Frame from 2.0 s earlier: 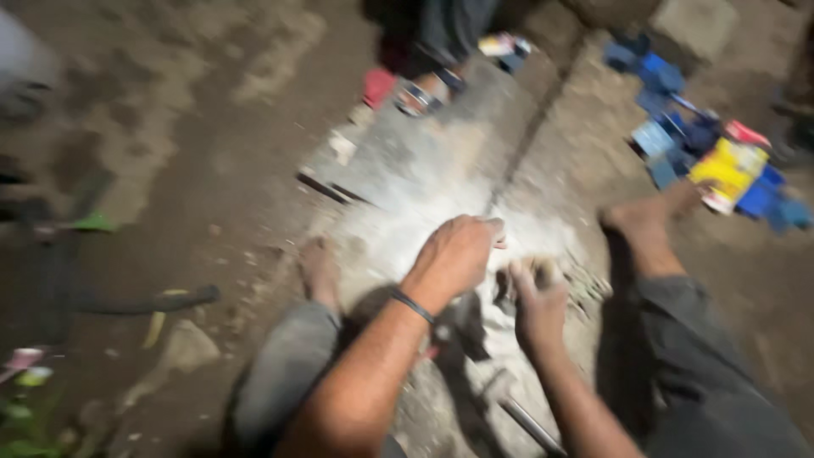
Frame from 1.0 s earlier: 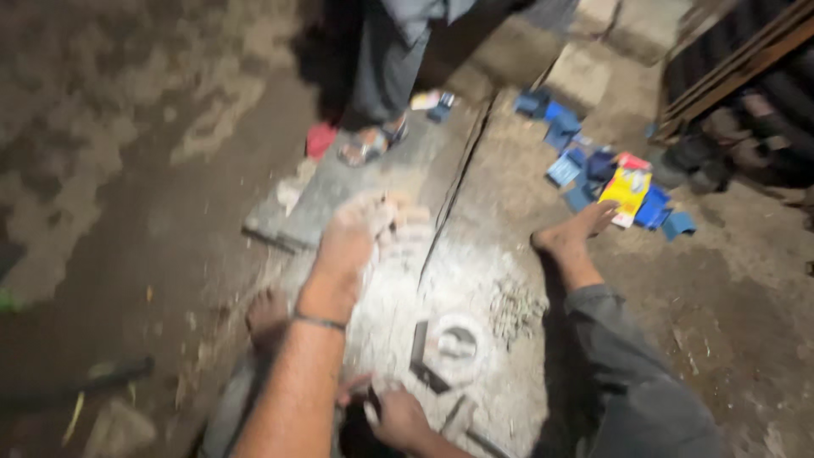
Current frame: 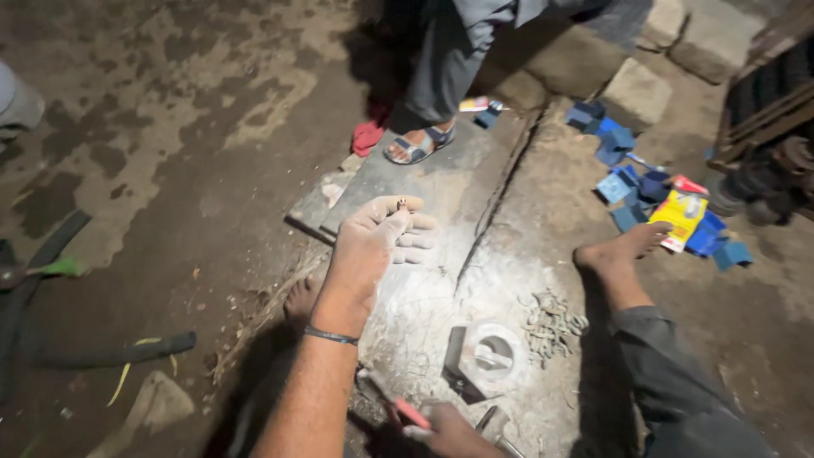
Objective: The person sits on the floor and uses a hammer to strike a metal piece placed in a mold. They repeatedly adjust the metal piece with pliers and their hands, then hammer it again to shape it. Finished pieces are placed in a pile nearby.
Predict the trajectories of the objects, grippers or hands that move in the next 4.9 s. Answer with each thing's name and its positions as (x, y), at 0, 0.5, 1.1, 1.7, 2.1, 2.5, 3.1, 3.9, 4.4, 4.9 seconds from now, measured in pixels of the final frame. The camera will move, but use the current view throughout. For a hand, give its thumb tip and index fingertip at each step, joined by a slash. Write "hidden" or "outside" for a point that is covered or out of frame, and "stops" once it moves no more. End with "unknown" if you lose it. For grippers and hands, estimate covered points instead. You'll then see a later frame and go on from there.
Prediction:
red-handled pliers: (397, 403) (662, 363) (678, 362) (610, 349) (556, 346) (504, 371) (469, 410) (444, 409) stops
small curved metal piece: (403, 212) (496, 248) (516, 270) (516, 280) (486, 236) (445, 232) (446, 230) hidden hidden hidden
left hand: (404, 214)/(416, 208) (492, 257)/(504, 247) (511, 279)/(521, 265) (514, 282)/(523, 268) (493, 229)/(508, 248) (435, 204)/(443, 221) (453, 242)/(453, 232) (464, 279)/(476, 221) (457, 261)/(455, 237) (463, 282)/(463, 260)
right hand: (413, 429)/(425, 421) (543, 369)/(531, 341) (564, 364)/(557, 341) (556, 370)/(553, 358) (499, 360)/(477, 385) (485, 410)/(473, 440) (463, 448)/outside (489, 338)/(489, 331) (467, 381)/(460, 361) outside

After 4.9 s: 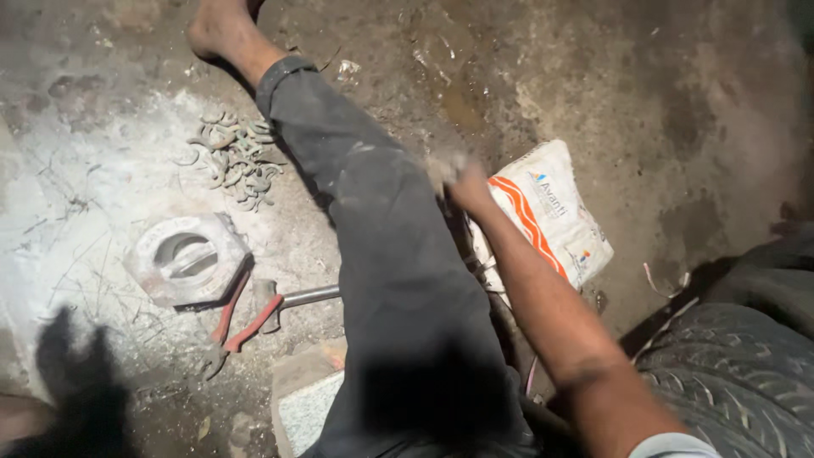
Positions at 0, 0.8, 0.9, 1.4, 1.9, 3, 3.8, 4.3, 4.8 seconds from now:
red-handled pliers: (233, 333) (233, 333) (233, 333) (233, 333) (210, 335) (199, 259) stops
metal-handled hammer: (289, 300) (289, 300) (289, 300) (289, 300) (289, 300) (282, 293) (202, 269) (217, 276) (225, 274)
small curved metal piece: hidden hidden hidden (161, 227) (43, 263) (193, 283) (192, 285) (186, 287) (194, 278)
left hand: (95, 223)/(65, 193) (51, 279)/(12, 240) (51, 284)/(14, 243) (151, 248)/(142, 230) (39, 282)/(40, 273) (198, 290)/(195, 289) (196, 295)/(192, 288) (191, 295)/(178, 285) (171, 288)/(166, 280)
right hand: (442, 180)/(446, 177) (282, 204)/(292, 194) (289, 214)/(304, 201) (183, 223)/(183, 227) (255, 337)/(260, 331) (304, 303)/(324, 296) (211, 268)/(220, 266) (231, 285)/(250, 279) (239, 286)/(254, 274)

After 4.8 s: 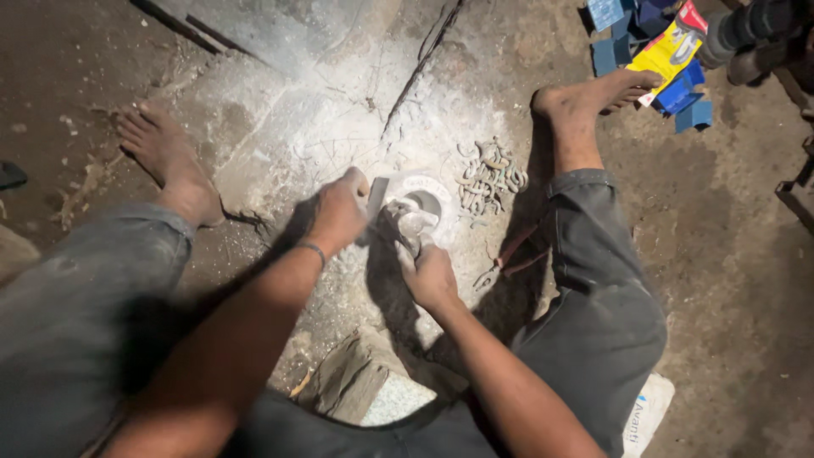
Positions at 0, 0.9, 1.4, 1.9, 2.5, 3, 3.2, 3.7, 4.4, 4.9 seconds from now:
metal-handled hammer: (411, 232) (491, 203) (425, 223) (451, 215) (423, 224) (458, 203) (426, 214) (429, 194) (452, 196) (448, 201)
small curved metal piece: (380, 207) (404, 209) (403, 214) (403, 218) (403, 213) (403, 209) (406, 209) (415, 210) (429, 211) (421, 214)
left hand: (360, 197)/(364, 190) (403, 219)/(397, 220) (400, 231)/(393, 230) (397, 227)/(396, 229) (402, 224)/(395, 221) (391, 226)/(391, 224) (397, 221)/(394, 220) (414, 213)/(412, 211) (424, 216)/(429, 203) (413, 218)/(408, 217)
right hand: (399, 244)/(410, 245) (467, 223)/(466, 245) (420, 238)/(433, 248) (429, 238)/(438, 256) (420, 238)/(434, 245) (430, 229)/(439, 240) (419, 232)/(436, 241) (419, 222)/(426, 214) (434, 210)/(428, 214) (432, 210)/(431, 224)

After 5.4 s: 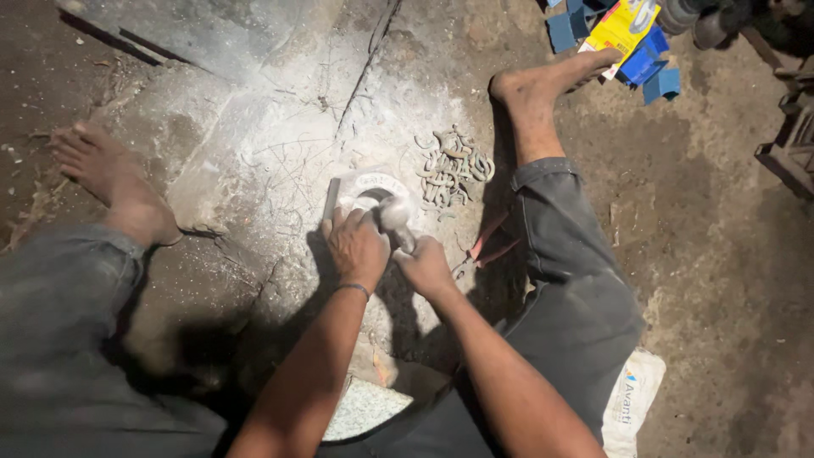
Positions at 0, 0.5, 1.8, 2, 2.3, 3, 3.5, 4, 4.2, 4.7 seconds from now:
metal-handled hammer: (399, 228) (410, 217) (421, 216) (386, 294) (383, 311) stops
left hand: (373, 233)/(374, 225) (375, 222)/(371, 223) (361, 211)/(368, 213) (375, 206)/(378, 208) (372, 242)/(382, 231) (346, 111)/(336, 61) (370, 135)/(363, 104) (378, 144)/(370, 122) (376, 152)/(368, 130) (424, 181)/(428, 187)
right hand: (397, 251)/(406, 254) (398, 238)/(406, 253) (422, 265)/(430, 270) (420, 318)/(425, 308) (416, 258)/(419, 237) (382, 244)/(379, 232) (380, 243)/(380, 229) (397, 249)/(391, 227) (397, 246)/(396, 237) (405, 196)/(405, 189)

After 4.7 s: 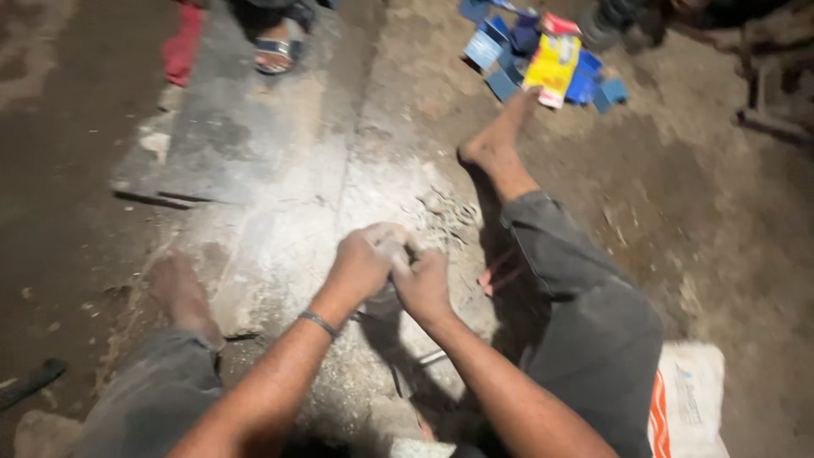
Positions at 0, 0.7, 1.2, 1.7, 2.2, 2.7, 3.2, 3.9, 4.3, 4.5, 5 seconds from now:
red-handled pliers: (493, 277) (493, 277) (493, 277) (493, 277) (493, 277) (490, 267) (483, 284) (404, 303) (445, 272) (430, 276) (417, 260)
small curved metal piece: hidden (367, 215) (380, 200) (392, 186) (409, 207) (357, 213) (368, 191) (363, 178) (365, 182) (369, 179) (377, 188)
left hand: (399, 235)/(406, 238) (373, 220)/(365, 219) (380, 212)/(372, 214) (390, 205)/(389, 202) (399, 211)/(401, 207) (353, 219)/(350, 215) (362, 195)/(361, 194) (363, 182)/(374, 178) (366, 187)/(373, 184) (367, 187)/(374, 182) (378, 194)/(380, 188)
right hand: (391, 251)/(389, 245) (445, 266)/(456, 269) (482, 242)/(485, 250) (399, 196)/(403, 193) (426, 234)/(431, 231) (485, 260)/(499, 290) (478, 278)/(482, 290) (407, 308)/(401, 313) (446, 310)/(436, 280) (425, 297)/(412, 298) (417, 295)/(418, 277)

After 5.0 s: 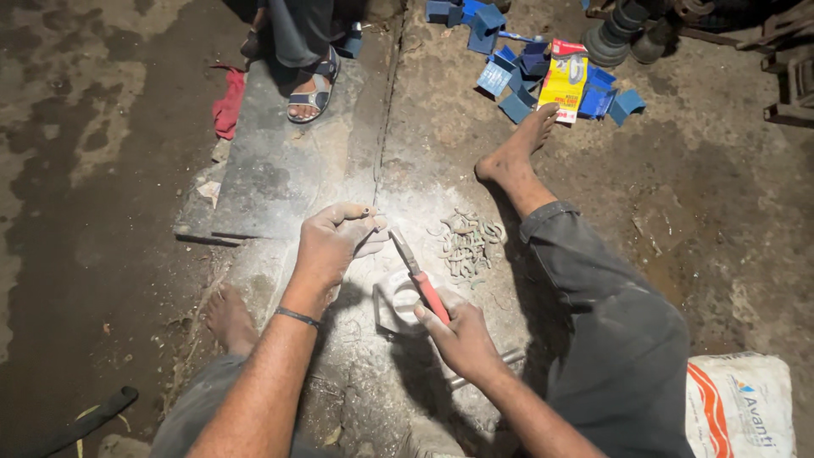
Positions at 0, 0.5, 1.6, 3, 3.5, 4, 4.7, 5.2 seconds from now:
red-handled pliers: (421, 281) (421, 282) (385, 282) (400, 386) stops
left hand: (373, 223)/(375, 217) (380, 228)/(380, 222) (363, 200)/(371, 211) (359, 272)/(367, 226) unknown
right hand: (419, 312)/(422, 296) (420, 311)/(424, 287) (385, 303)/(384, 321) (395, 294)/(397, 262) (488, 201)/(492, 197) (644, 397)/(640, 364) (462, 259)/(467, 254) (454, 273)/(473, 272)

